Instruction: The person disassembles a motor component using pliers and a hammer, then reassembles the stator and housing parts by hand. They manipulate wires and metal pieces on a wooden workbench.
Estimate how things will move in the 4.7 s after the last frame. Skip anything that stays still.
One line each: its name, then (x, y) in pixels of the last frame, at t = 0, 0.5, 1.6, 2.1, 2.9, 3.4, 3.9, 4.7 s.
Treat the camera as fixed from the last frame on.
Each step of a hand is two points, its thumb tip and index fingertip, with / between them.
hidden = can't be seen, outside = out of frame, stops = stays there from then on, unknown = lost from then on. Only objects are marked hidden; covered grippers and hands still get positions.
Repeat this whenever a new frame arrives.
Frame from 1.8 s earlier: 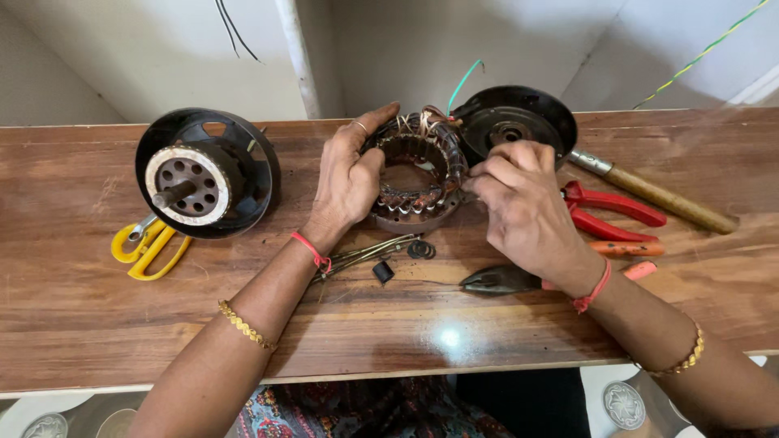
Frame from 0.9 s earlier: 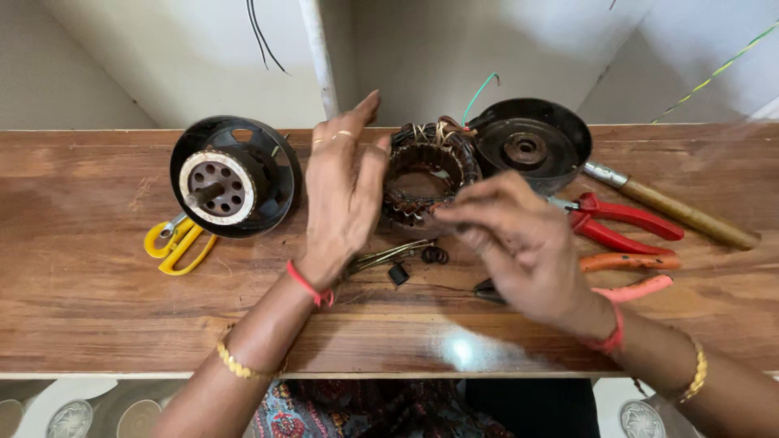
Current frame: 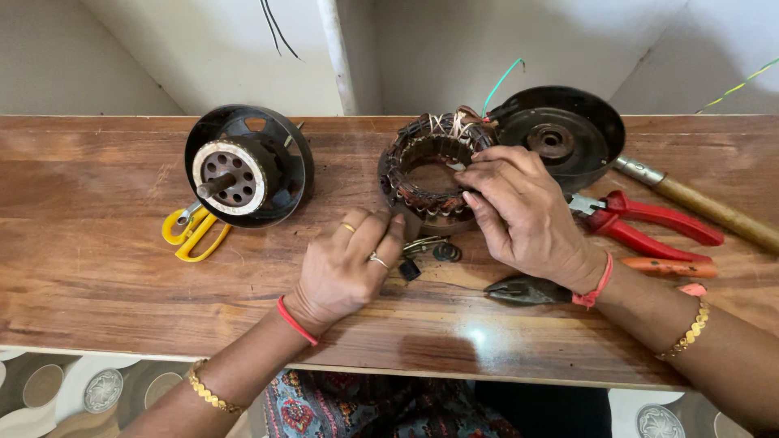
small piece of brown sandpaper: (408, 221) (407, 224) (406, 221) (357, 184) (381, 176) (383, 170) (388, 153) (382, 184)
left hand: (384, 243)/(395, 213) (387, 258)/(398, 210) (393, 253)/(402, 211) (357, 196)/(358, 182) (380, 166)/(382, 157) (386, 158)/(383, 159) (388, 145)/(382, 148) (380, 176)/(373, 180)

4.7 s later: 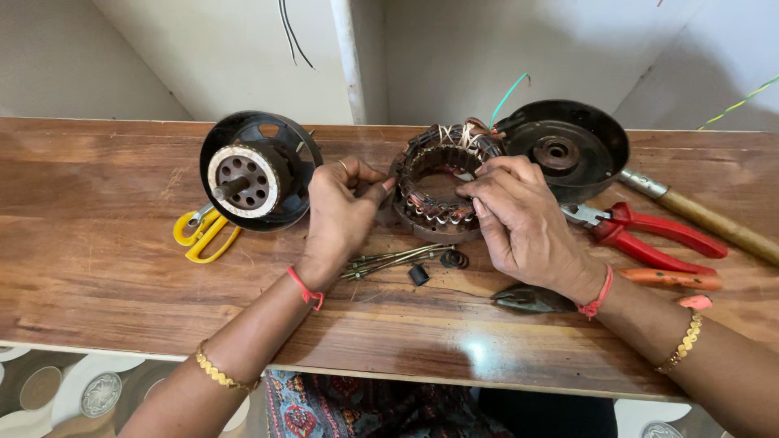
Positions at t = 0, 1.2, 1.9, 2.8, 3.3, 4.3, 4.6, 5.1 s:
small piece of brown sandpaper: (389, 189) (391, 192) (388, 172) (379, 206) (394, 154) (393, 172) (414, 146) (401, 166)
left hand: (387, 182)/(381, 185) (387, 194)/(381, 200) (383, 169)/(377, 174) (373, 196)/(369, 200) (390, 146)/(386, 148) (390, 170)/(390, 170) (411, 143)/(411, 143) (395, 166)/(396, 166)
right hand: (474, 204)/(463, 194) (471, 205)/(462, 193) (465, 210)/(458, 191) (459, 217)/(458, 192) (456, 221)/(458, 194) (463, 241)/(472, 212) stops

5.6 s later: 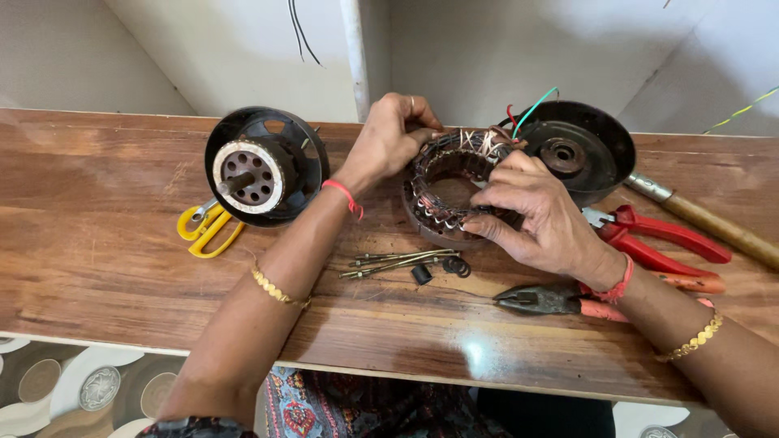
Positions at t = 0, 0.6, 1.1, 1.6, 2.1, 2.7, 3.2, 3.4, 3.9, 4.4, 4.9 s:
copper-wound motor stator: (460, 187) (459, 184) (461, 188) (453, 184) (464, 184) (461, 182) (459, 185) (459, 185) (450, 173) (443, 171) (446, 177)
black motor end cover: (566, 152) (566, 152) (566, 152) (566, 152) (566, 152) (566, 152) (566, 152) (563, 149) (560, 142) (553, 173) (556, 194)
small piece of brown sandpaper: (432, 134) (409, 155) (441, 129) (393, 185) (428, 215) (638, 82) (646, 99) (616, 120) (611, 112) (617, 141) (629, 159)
left hand: (431, 134)/(434, 132) (405, 154)/(408, 150) (441, 131)/(445, 128) (389, 181)/(392, 178) (421, 209)/(425, 200) (459, 150)/(418, 123) (441, 162)/(435, 170) (433, 165)/(429, 166) (425, 154)/(421, 144) (427, 180)/(426, 115) (435, 204)/(445, 124)
right hand: (464, 236)/(472, 209) (463, 233)/(472, 206) (462, 233)/(472, 207) (457, 230)/(465, 205) (464, 226)/(485, 176) (631, 68)/(633, 72) (641, 105)/(635, 108) (592, 144)/(626, 141) (601, 121)/(618, 122) (602, 168)/(621, 152) (594, 173)/(648, 195)

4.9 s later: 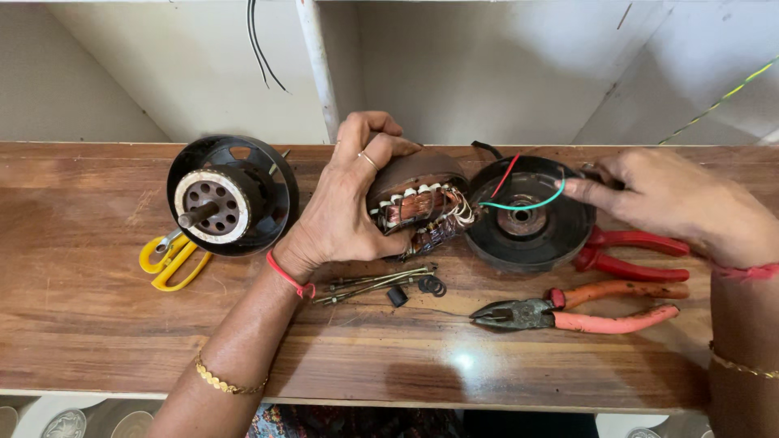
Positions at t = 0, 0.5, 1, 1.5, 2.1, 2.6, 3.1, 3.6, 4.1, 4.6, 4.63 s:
small piece of brown sandpaper: (596, 174) (533, 157) (434, 151) (424, 161) (415, 165) hidden hidden hidden hidden hidden hidden
left hand: (408, 230)/(412, 149) (429, 262)/(412, 148) (422, 275)/(409, 148) (432, 213)/(405, 157) (401, 165)/(400, 169) (413, 197)/(398, 169) (442, 227)/(378, 132) (447, 236)/(381, 119) (459, 224)/(339, 96) (455, 218)/(333, 91) (456, 217)/(333, 91)
right hand: (564, 189)/(617, 208) (517, 164)/(537, 177) (435, 161)/(447, 153) (438, 160)/(431, 152) (413, 150)/(416, 147) (371, 107)/(379, 153) (354, 97)/(377, 126) (383, 88)/(375, 123) (379, 106)/(394, 118) (361, 105)/(388, 51) (366, 110)/(394, 69)

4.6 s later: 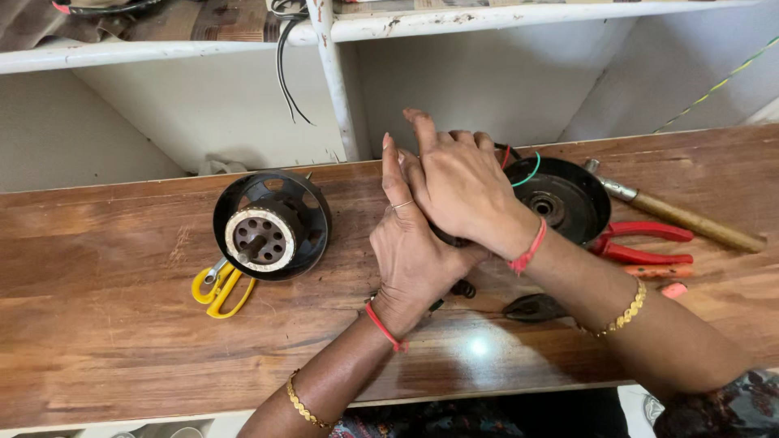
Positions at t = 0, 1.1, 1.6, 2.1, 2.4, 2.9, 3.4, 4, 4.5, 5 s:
copper-wound motor stator: (456, 229) (459, 215) (460, 211) (461, 209) (458, 215) (452, 212) (451, 218) (454, 208) (454, 210) (452, 222)
left hand: (492, 236)/(379, 142) (497, 230)/(386, 138) (500, 225)/(380, 138) (502, 224)/(379, 137) (494, 217)/(372, 136) (494, 216)/(370, 134) (492, 218)/(365, 142) (498, 220)/(373, 138) (497, 220)/(376, 134) (490, 224)/(372, 138)
right hand: (404, 152)/(421, 110) (398, 164)/(393, 131) (396, 138)/(402, 116) (392, 151)/(383, 147) (397, 162)/(394, 119) (392, 161)/(384, 119) (388, 164)/(381, 111) (404, 163)/(390, 127) (403, 152)/(396, 111) (400, 167)/(390, 105)

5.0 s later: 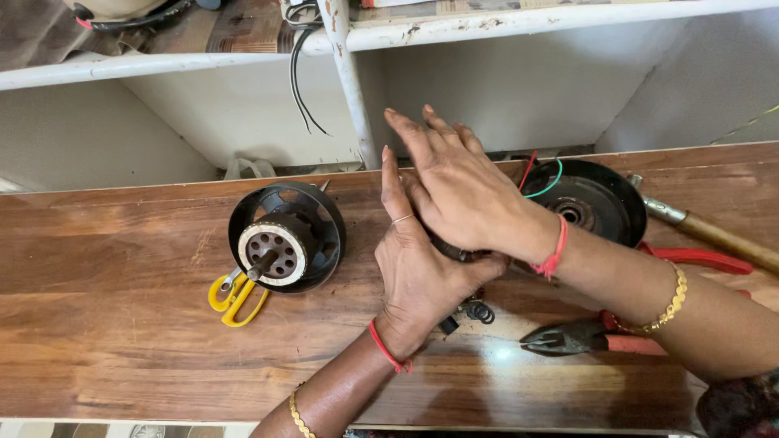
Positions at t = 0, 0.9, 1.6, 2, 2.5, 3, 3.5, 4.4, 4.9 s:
copper-wound motor stator: (460, 243) (462, 227) (465, 223) (455, 237) (458, 231) (461, 224) (461, 241) (457, 236) (464, 239)
small piece of brown sandpaper: hidden (398, 156) hidden hidden hidden hidden (575, 170) (585, 202) (593, 227)
left hand: (502, 246)/(377, 151) (504, 248)/(377, 156) (506, 249)/(379, 154) (503, 241)/(373, 149) (495, 248)/(370, 153) (503, 245)/(366, 158) (433, 214)/(396, 152) (432, 198)/(461, 219) (443, 207)/(469, 232)
right hand: (407, 179)/(399, 112) (405, 155)/(399, 140) (404, 151)/(406, 117) (405, 167)/(410, 107) (396, 174)/(389, 103) (422, 135)/(431, 160) (556, 56)/(518, 116) (572, 279)/(578, 257) (562, 153)/(535, 158)

